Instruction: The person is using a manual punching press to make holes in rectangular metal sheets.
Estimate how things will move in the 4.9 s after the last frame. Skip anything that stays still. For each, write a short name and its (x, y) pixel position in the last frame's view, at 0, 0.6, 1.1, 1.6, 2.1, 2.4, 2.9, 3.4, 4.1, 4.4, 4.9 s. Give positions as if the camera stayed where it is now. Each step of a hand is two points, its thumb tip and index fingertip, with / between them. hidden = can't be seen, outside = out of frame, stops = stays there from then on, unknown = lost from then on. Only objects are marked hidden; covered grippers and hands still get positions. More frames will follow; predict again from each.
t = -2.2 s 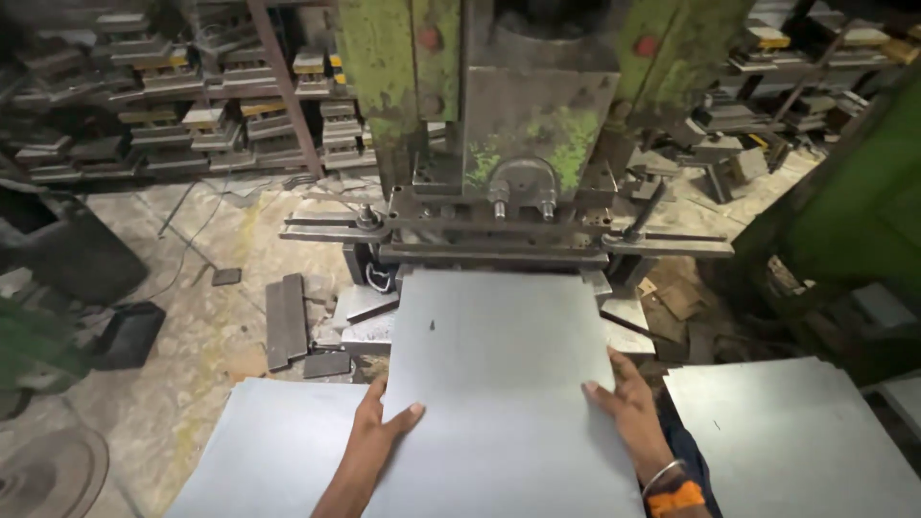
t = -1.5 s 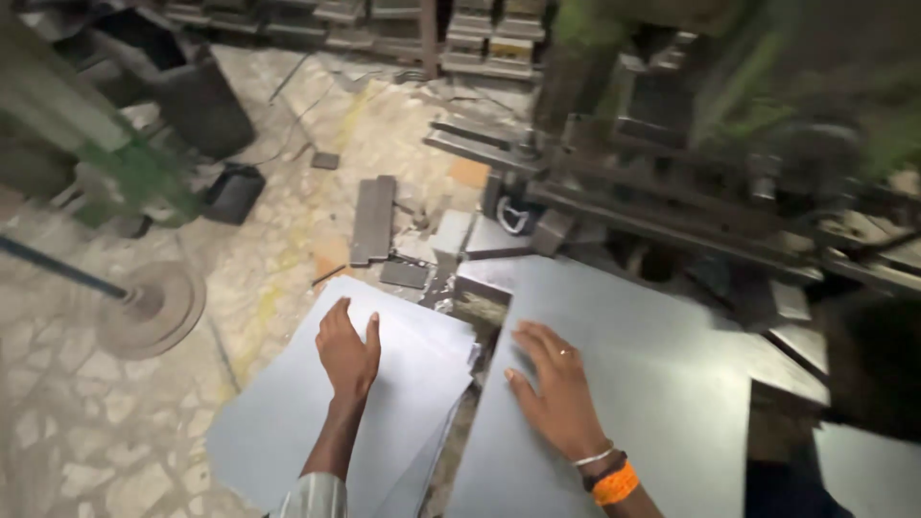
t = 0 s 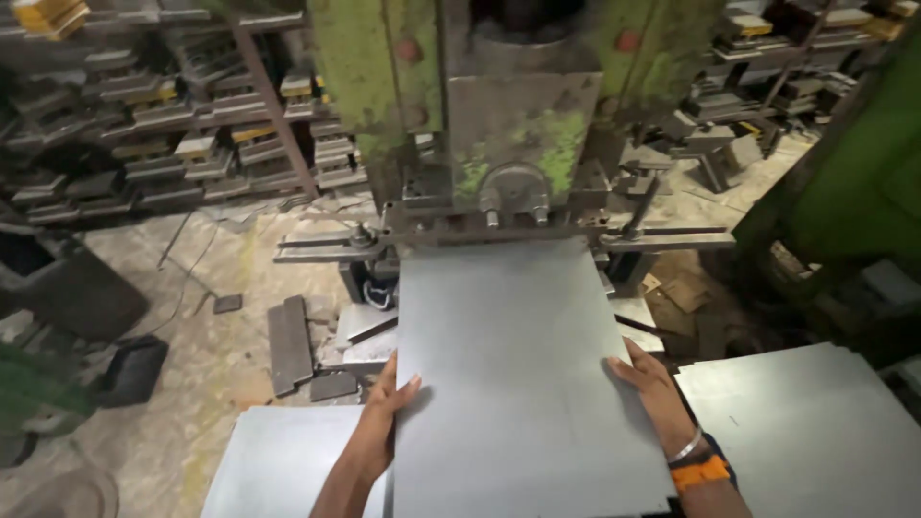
grey rectangular metal sheet: (515, 377) (514, 327) (506, 328) (504, 338) (495, 441) (500, 446) stops
grey rectangular metal sheet: (288, 468) (288, 468) (288, 468) (288, 468) (288, 468) (288, 468) outside (233, 506) (497, 384) (510, 335) (508, 328)
left hand: (422, 381)/(398, 354) (419, 309)/(412, 302) (420, 306)/(419, 303) (422, 321)/(410, 303) (393, 443)/(370, 417) (305, 414)/(292, 405) (237, 493)/outside (117, 488)/outside (406, 391)/(383, 355) (418, 334)/(408, 326) (428, 314)/(419, 306)
right hand: (616, 366)/(609, 341) (584, 291)/(586, 276) (586, 292)/(577, 285) (584, 310)/(582, 289) (589, 438)/(607, 399) (460, 402)/(455, 378) (348, 491)/(329, 481) (375, 467)/(371, 439) (595, 362)/(602, 340) (581, 294)/(583, 287) (580, 282)/(589, 288)

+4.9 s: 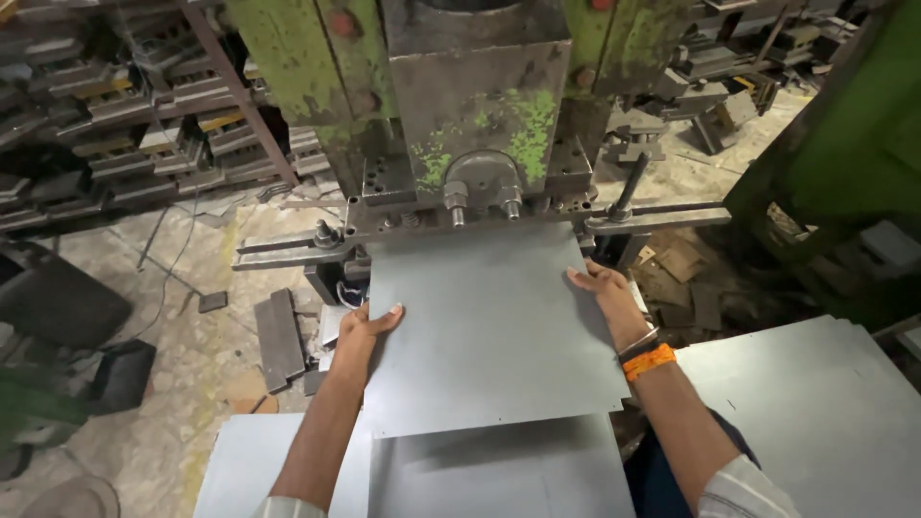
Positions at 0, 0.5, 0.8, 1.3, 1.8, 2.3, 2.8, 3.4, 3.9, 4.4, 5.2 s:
grey rectangular metal sheet: (486, 324) (480, 328) (481, 328) (476, 346) (472, 454) (438, 421) stops
grey rectangular metal sheet: (266, 469) (266, 469) (266, 469) (266, 469) (266, 469) (266, 469) outside (194, 515) (423, 413) (490, 335) (482, 315)
left hand: (400, 311)/(392, 302) (396, 311)/(389, 309) (398, 310)/(391, 309) (397, 333)/(382, 319) (389, 466)/(372, 421) (302, 413)/(291, 400) (215, 491)/outside (36, 506)/outside (305, 472)/(308, 432) (397, 343)/(389, 325) (397, 310)/(390, 303)
right hand: (564, 270)/(573, 276) (566, 277)/(577, 285) (563, 277)/(568, 277) (558, 298)/(560, 273) (589, 425)/(589, 399) (529, 390)/(526, 382) (286, 504)/(281, 489) (296, 475)/(297, 463) (525, 409)/(524, 373) (603, 330)/(587, 320) (560, 285)/(561, 278)

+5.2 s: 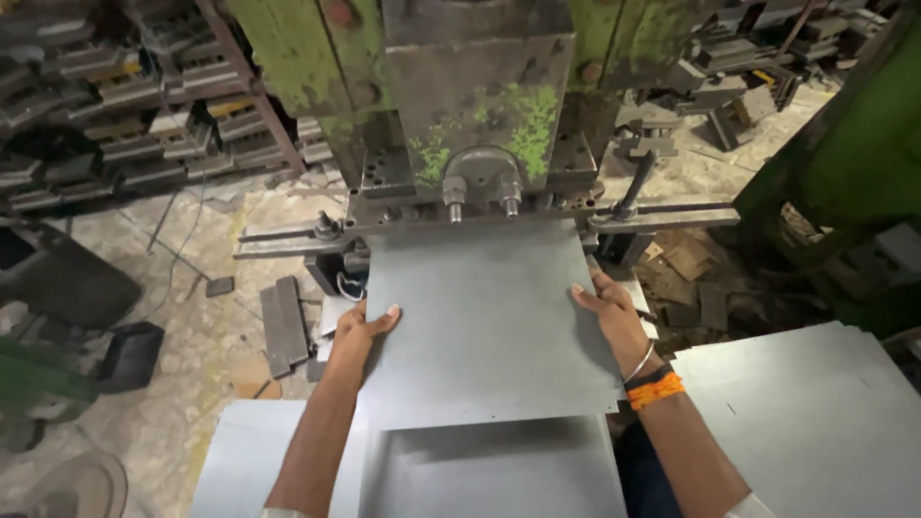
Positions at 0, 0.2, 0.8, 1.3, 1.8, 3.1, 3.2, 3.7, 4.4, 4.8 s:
grey rectangular metal sheet: (486, 317) (487, 323) (491, 363) (486, 442) stops
grey rectangular metal sheet: (259, 460) (259, 460) (259, 460) (259, 460) outside (459, 398) (471, 389) (489, 322) stops
left hand: (398, 311)/(391, 303) (396, 309)/(390, 301) (394, 389)/(382, 358) (313, 457)/(284, 423) (248, 480)/(180, 498) (357, 425)/(352, 385) (370, 407)/(365, 371) (400, 307)/(389, 292) (389, 304)/(384, 298) (394, 303)/(387, 295)
right hand: (569, 288)/(570, 279) (565, 290)/(565, 274) (592, 368)/(599, 325) (560, 417)/(565, 390) (289, 507)/(275, 496) (566, 377)/(560, 342) (579, 369)/(573, 338) (560, 277)/(563, 266) (565, 274)/(567, 266) (568, 273)/(571, 264)

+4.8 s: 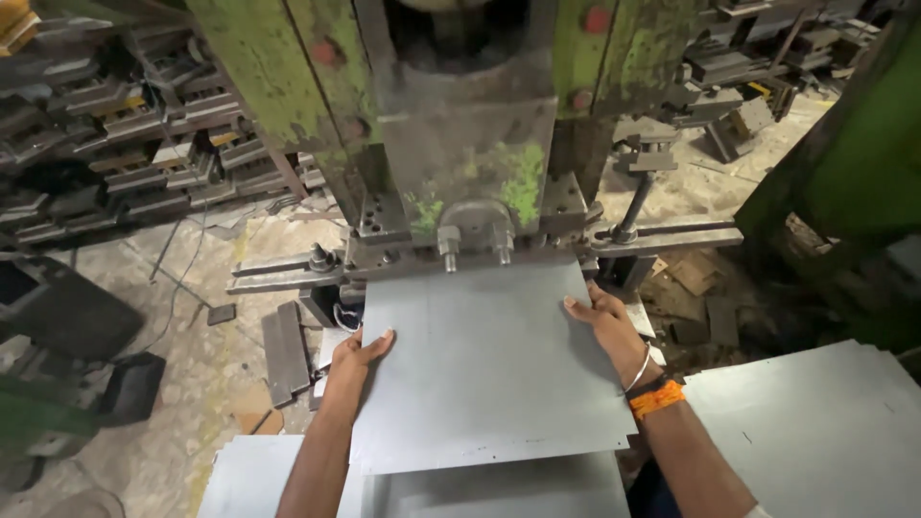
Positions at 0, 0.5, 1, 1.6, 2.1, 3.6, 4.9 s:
grey rectangular metal sheet: (486, 360) (483, 386) (478, 453) stops
grey rectangular metal sheet: (259, 479) (259, 479) (259, 479) (259, 479) outside outside outside
left hand: (391, 337)/(384, 327) (399, 387)/(375, 361) (323, 483)/(294, 446) (251, 501)/(211, 492) outside outside (264, 488)/(205, 482)
right hand: (569, 303)/(572, 292) (571, 348)/(575, 316) (599, 463)/(612, 408) outside outside outside/(355, 509) outside

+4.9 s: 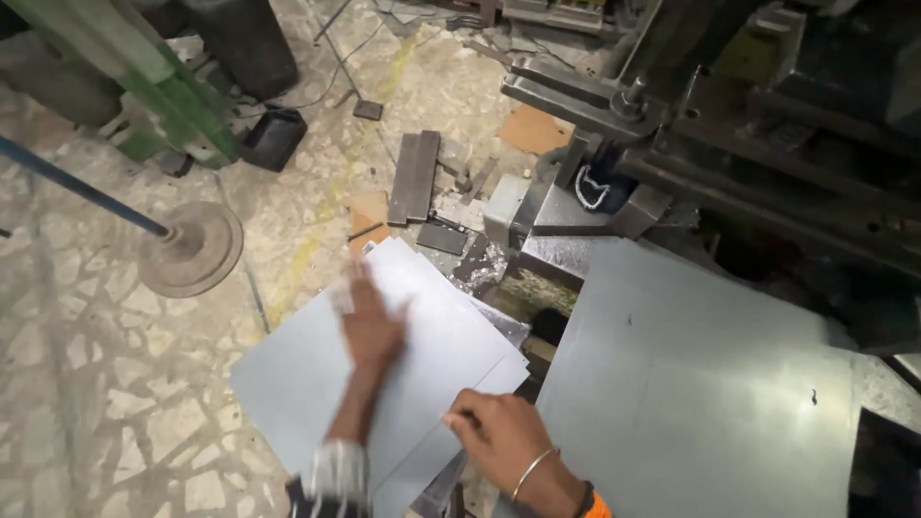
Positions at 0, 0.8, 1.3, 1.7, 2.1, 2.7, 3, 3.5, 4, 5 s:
grey rectangular metal sheet: (377, 371) (355, 310) (628, 394) (831, 399) (821, 331) (821, 337) (806, 337) (785, 496) outside outside
grey rectangular metal sheet: hidden hidden (474, 375) (474, 375) (474, 375) (474, 375) (474, 375) (474, 375) (474, 375) (381, 307)
left hand: (410, 299)/(365, 262) (269, 199)/(242, 238) (444, 291)/(466, 282) (677, 331)/(654, 291) (668, 246)/(651, 229) (650, 234)/(629, 222) (656, 238)/(634, 226) (618, 407)/(598, 352) (421, 272)/(396, 249) (249, 204)/(249, 222)
right hand: (451, 420)/(453, 429) (468, 382)/(488, 336) (743, 414)/(745, 395) (916, 405)/(913, 380) (893, 321)/(894, 318) (902, 320)/(901, 323) (891, 316)/(891, 301) (859, 500)/(881, 448) (541, 379)/(529, 340) (532, 344)/(500, 329)

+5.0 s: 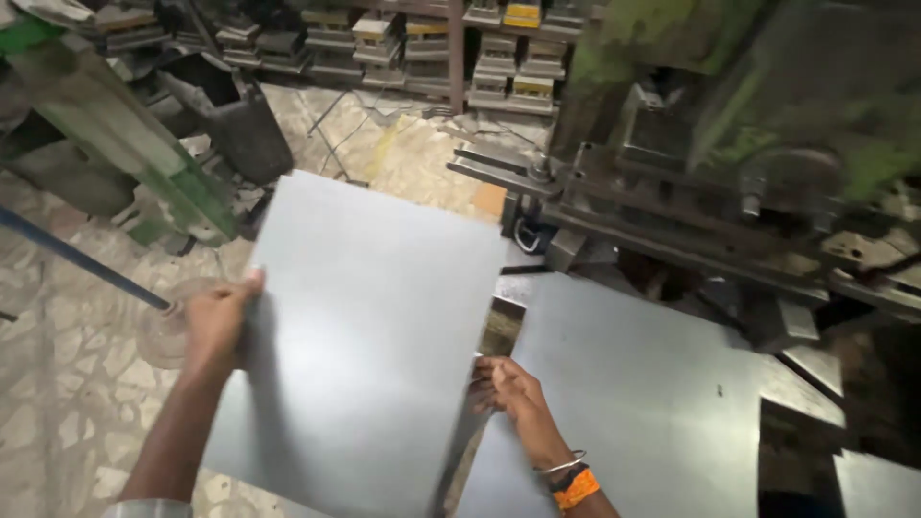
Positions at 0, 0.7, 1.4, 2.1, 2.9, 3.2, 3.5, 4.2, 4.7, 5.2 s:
grey rectangular metal sheet: (363, 345) (687, 376) (684, 321) (684, 324) (669, 390) (632, 444) (625, 414) stops
grey rectangular metal sheet: hidden (407, 385) (407, 385) (407, 385) (407, 385) (407, 385) (407, 385) (350, 409) (320, 386) (511, 381)
left hand: (253, 277)/(253, 293) (586, 361)/(552, 308) (597, 273)/(587, 260) (597, 274)/(586, 266) (587, 368)/(563, 327) (547, 411)/(534, 374) (440, 346)/(432, 329) (330, 341)/(287, 357) (266, 319)/(255, 346) (400, 345)/(406, 357)
right hand: (497, 371)/(471, 363) (812, 394)/(796, 367) (817, 340)/(826, 324) (791, 316)/(807, 335) (796, 417)/(813, 386) (755, 481)/(768, 450) (681, 439)/(689, 405) (495, 404)/(486, 383) (497, 399)/(487, 383) (623, 437)/(616, 424)

